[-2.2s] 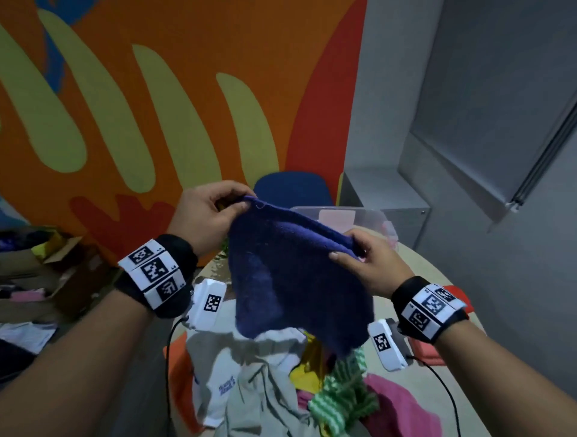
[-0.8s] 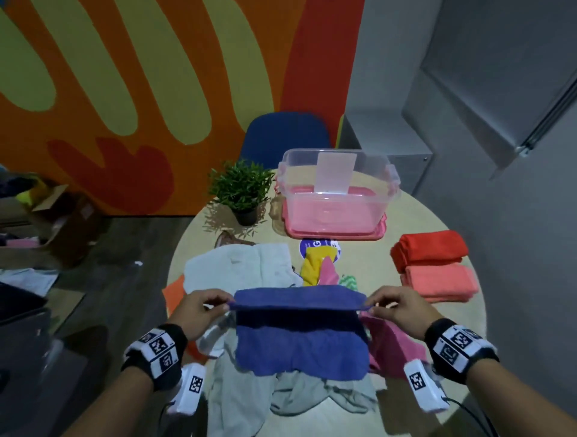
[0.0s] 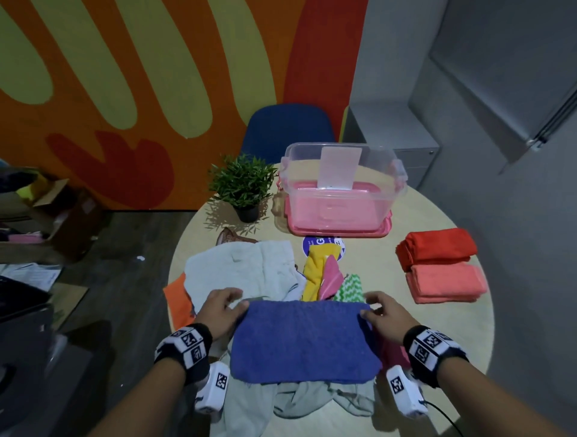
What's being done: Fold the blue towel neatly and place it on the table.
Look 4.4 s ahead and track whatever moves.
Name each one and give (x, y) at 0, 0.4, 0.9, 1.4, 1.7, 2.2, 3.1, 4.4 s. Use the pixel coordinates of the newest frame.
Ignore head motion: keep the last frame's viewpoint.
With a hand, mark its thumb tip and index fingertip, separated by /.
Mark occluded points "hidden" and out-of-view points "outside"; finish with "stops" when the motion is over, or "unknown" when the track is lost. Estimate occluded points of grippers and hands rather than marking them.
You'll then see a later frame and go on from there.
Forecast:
blue towel: (305, 341) (309, 325) (321, 279) (318, 291) (301, 325) (361, 294) (464, 235) (404, 328)
left hand: (245, 303)/(244, 299) (237, 291)/(238, 295) (237, 267)/(239, 265) (232, 259)/(233, 247) (251, 287)/(260, 287) (362, 250)/(375, 242) (428, 203)/(427, 202) (389, 345)/(378, 310)
right hand: (360, 312)/(361, 302) (381, 294)/(383, 295) (399, 257)/(400, 247) (396, 269)/(395, 258) (352, 310)/(351, 303) (380, 275)/(377, 266) (502, 234)/(494, 225) (438, 349)/(431, 330)

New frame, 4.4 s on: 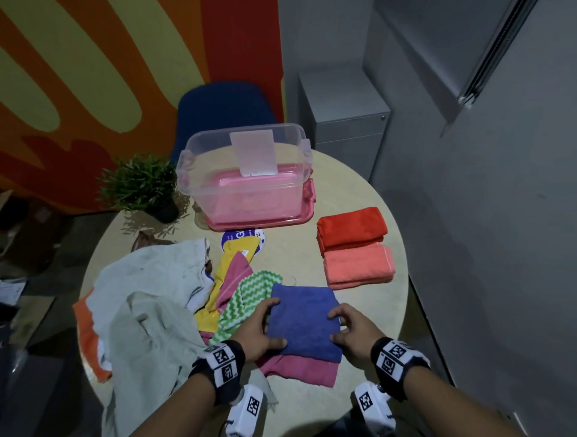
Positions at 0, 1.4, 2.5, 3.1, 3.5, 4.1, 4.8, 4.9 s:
blue towel: (304, 322) (304, 307) (297, 302) (277, 306) (267, 325) (338, 320) (364, 253) (363, 254)
left hand: (286, 342)/(281, 305) (283, 298)/(275, 292) (279, 288)/(278, 285) (266, 301)/(257, 293) (256, 315)/(248, 306) (310, 307)/(315, 308) (331, 249)/(325, 247) (331, 254)/(324, 246)
right hand: (337, 339)/(331, 320) (328, 309)/(332, 305) (319, 307)/(325, 306) (306, 316)/(309, 298) (297, 332)/(301, 318) (364, 318)/(355, 310) (383, 248)/(392, 246) (383, 249)/(395, 246)

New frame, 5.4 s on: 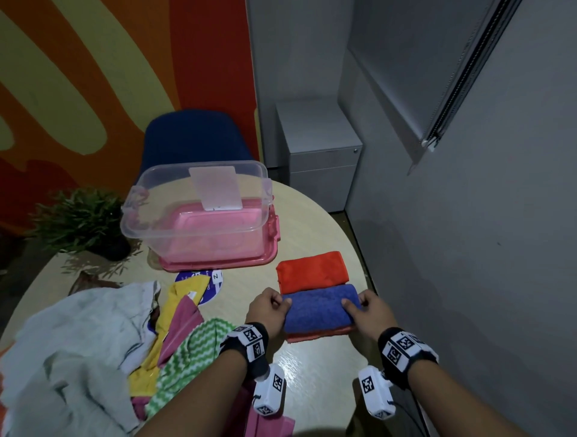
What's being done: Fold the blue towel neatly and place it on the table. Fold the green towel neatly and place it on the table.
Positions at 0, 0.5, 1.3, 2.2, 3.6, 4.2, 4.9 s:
blue towel: (320, 309) (324, 307) (345, 299) stops
green and white zigzag towel: (191, 359) (191, 359) (173, 386) (70, 364) (127, 386) (117, 389) (124, 391)
left hand: (288, 298)/(281, 304) (265, 313)/(265, 313) (153, 344)/(158, 351) outside (65, 428)/(66, 407) (46, 436)/(74, 424) (55, 412)/(36, 409)
right hand: (344, 300)/(357, 308) (349, 317)/(358, 312) (201, 379)/(198, 340) (157, 366)/(155, 368) (184, 397)/(187, 376) (171, 398)/(182, 394) (174, 377)/(179, 371)

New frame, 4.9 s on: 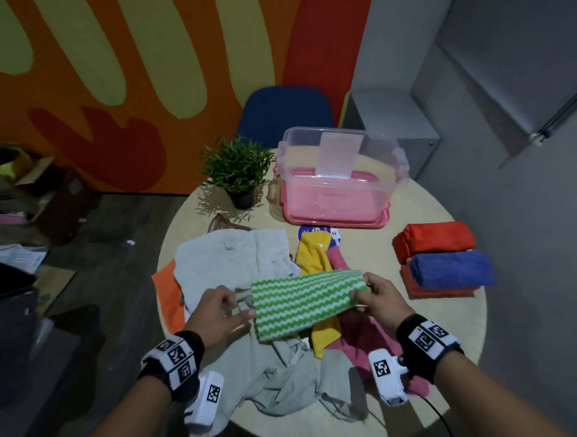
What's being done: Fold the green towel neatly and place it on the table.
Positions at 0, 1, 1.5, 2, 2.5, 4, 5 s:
green and white zigzag towel: (307, 303) (358, 225) (363, 244) (353, 248) (340, 236) (318, 321) (357, 276)
left hand: (253, 311)/(233, 307) (335, 214)/(340, 199) (331, 216)/(325, 212) (321, 240)/(320, 233) (323, 229)/(315, 227) (302, 321)/(300, 323) (340, 287)/(344, 258)
right hand: (348, 298)/(355, 292) (390, 222)/(392, 218) (386, 217)/(391, 210) (373, 230)/(370, 221) (366, 224)/(364, 220) (329, 325)/(327, 311) (378, 297)/(375, 267)

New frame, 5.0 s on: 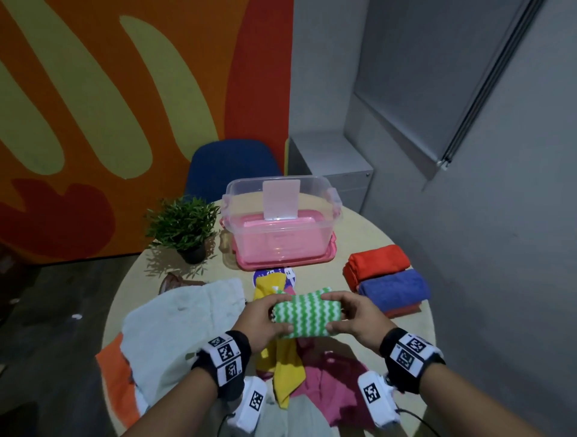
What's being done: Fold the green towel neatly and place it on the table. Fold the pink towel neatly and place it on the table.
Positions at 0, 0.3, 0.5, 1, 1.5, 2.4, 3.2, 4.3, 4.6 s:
green and white zigzag towel: (307, 314) (319, 322) (339, 319) (403, 332) (405, 323) stops
pink towel with white tag: (332, 383) (332, 383) (332, 383) (332, 383) (332, 383) (332, 383) (332, 383) (353, 394) (328, 295)
left hand: (292, 329)/(293, 299) (304, 323)/(297, 315) (324, 313)/(321, 313) (381, 344)/(381, 326) (392, 334)/(381, 322) (364, 330)/(360, 317) (306, 356)/(313, 358) (330, 375)/(331, 378) (278, 304)/(295, 292)
right hand: (328, 332)/(322, 303) (338, 323)/(338, 313) (354, 316)/(352, 318) (419, 345)/(419, 336) (418, 332)/(424, 327) (424, 350)/(430, 355) (344, 366)/(345, 361) (356, 333)/(359, 336) (394, 238)/(395, 238)

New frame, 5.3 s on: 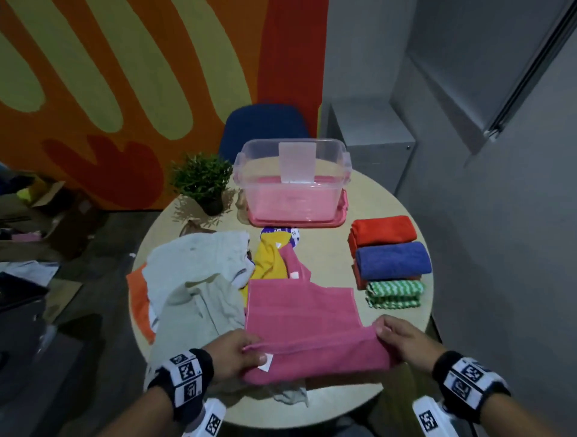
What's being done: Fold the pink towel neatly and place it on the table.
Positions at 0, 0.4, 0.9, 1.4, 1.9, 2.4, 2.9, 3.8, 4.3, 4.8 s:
pink towel with white tag: (308, 332) (310, 332) (308, 328) (310, 329) (303, 307) (313, 310) (286, 266) (293, 308) stops
left hand: (269, 355)/(262, 365) (269, 302)/(269, 306) (271, 332)/(264, 316) (267, 304)/(261, 299) (260, 266)/(260, 269) (297, 254)/(303, 250) (224, 212)/(230, 210) (246, 312)/(246, 309) (247, 325)/(248, 323) (243, 321)/(247, 322)
right hand: (375, 321)/(383, 337) (366, 323)/(361, 307) (352, 360)/(349, 342) (352, 329)/(363, 299) (361, 291)/(362, 285) (311, 290)/(303, 270) (380, 251)/(380, 251) (350, 325)/(341, 324) (345, 326)/(336, 329) (349, 333)/(339, 331)

